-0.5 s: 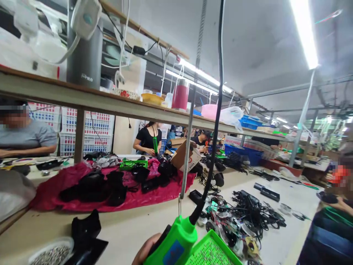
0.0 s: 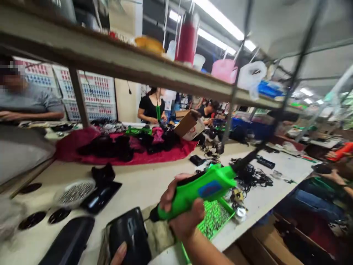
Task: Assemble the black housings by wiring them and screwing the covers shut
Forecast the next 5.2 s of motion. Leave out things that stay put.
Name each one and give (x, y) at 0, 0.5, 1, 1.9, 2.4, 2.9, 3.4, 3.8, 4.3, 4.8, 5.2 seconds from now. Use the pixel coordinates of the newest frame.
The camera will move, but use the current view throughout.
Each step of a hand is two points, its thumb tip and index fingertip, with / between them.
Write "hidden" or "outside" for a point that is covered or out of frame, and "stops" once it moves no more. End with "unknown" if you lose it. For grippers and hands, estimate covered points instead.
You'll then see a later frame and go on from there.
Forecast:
green electric screwdriver: (194, 192) (174, 188) (188, 184) (180, 189) (194, 190) (194, 204) (185, 205) (189, 216) (188, 212) (182, 235) (175, 223)
black housing body with wiring: hidden hidden (132, 256) (129, 256) (128, 253) (123, 256) (123, 258) (125, 258) (123, 260) (128, 258) (126, 257)
curved black housing cover: hidden hidden (134, 252) (130, 252) (129, 249) (125, 250) (125, 252) (127, 252) (125, 254) (130, 251) (128, 251)
right hand: (199, 202)/(178, 184) (171, 199)/(160, 184) (181, 193)/(166, 181) (179, 190)/(165, 185) (198, 198)/(178, 182) (193, 223)/(169, 201) (190, 216)/(167, 208) (193, 230)/(169, 215) (191, 228)/(167, 211) (189, 263)/(155, 235) (178, 260)/(146, 238)

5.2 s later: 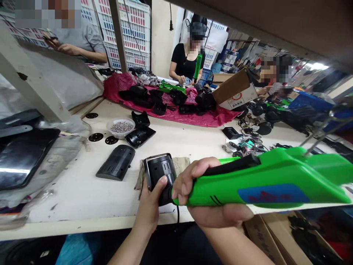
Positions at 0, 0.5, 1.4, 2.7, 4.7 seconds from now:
green electric screwdriver: (259, 181) (272, 197) (235, 151) (270, 160) (194, 103)
black housing body with wiring: (159, 182) (158, 184) (157, 186) (156, 183) (156, 188)
curved black housing cover: (161, 179) (160, 180) (157, 185) (155, 182) (162, 184)
left hand: (165, 174)/(160, 167) (162, 176)/(160, 169) (163, 183)/(152, 170) (154, 174)/(155, 169) (140, 176)/(156, 171)

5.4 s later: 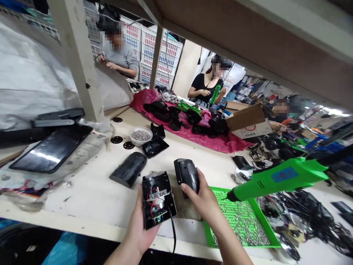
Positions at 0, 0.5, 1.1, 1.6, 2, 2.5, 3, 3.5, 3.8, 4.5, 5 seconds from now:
black housing body with wiring: (157, 199) (157, 198) (158, 198) (155, 197) (162, 194) (161, 201) (164, 198) stops
curved black housing cover: (187, 176) (179, 176) (181, 177) stops
left hand: (146, 187)/(162, 184) (147, 188)/(163, 185) (149, 186)/(164, 183) (150, 182)/(162, 176) unknown
right hand: (184, 184)/(196, 169) (178, 184)/(190, 168) (187, 187)/(191, 169) (183, 212)/(180, 194) (182, 210)/(178, 197) (183, 213)/(179, 198) (185, 211)/(179, 197) (184, 218)/(181, 200) (180, 219)/(180, 198) (183, 212)/(179, 198) (181, 217)/(178, 199)

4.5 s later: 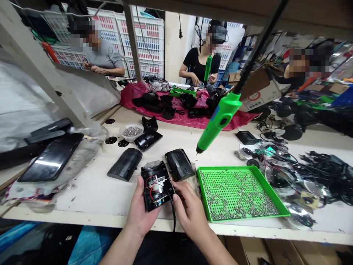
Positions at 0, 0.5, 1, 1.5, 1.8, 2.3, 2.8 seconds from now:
black housing body with wiring: (157, 185) (155, 187) (160, 183) (158, 179) stops
left hand: (142, 176)/(160, 171) (144, 177)/(158, 172) (149, 175)/(151, 166) (152, 195)/(153, 184) (150, 199)/(156, 189) (154, 197)/(149, 181) (152, 197)/(149, 179)
right hand: (176, 196)/(170, 184) (173, 201)/(168, 185) (175, 193)/(171, 183) (170, 189)/(167, 183) (160, 189)/(158, 185) (158, 189)/(155, 190) (156, 196)/(156, 196)

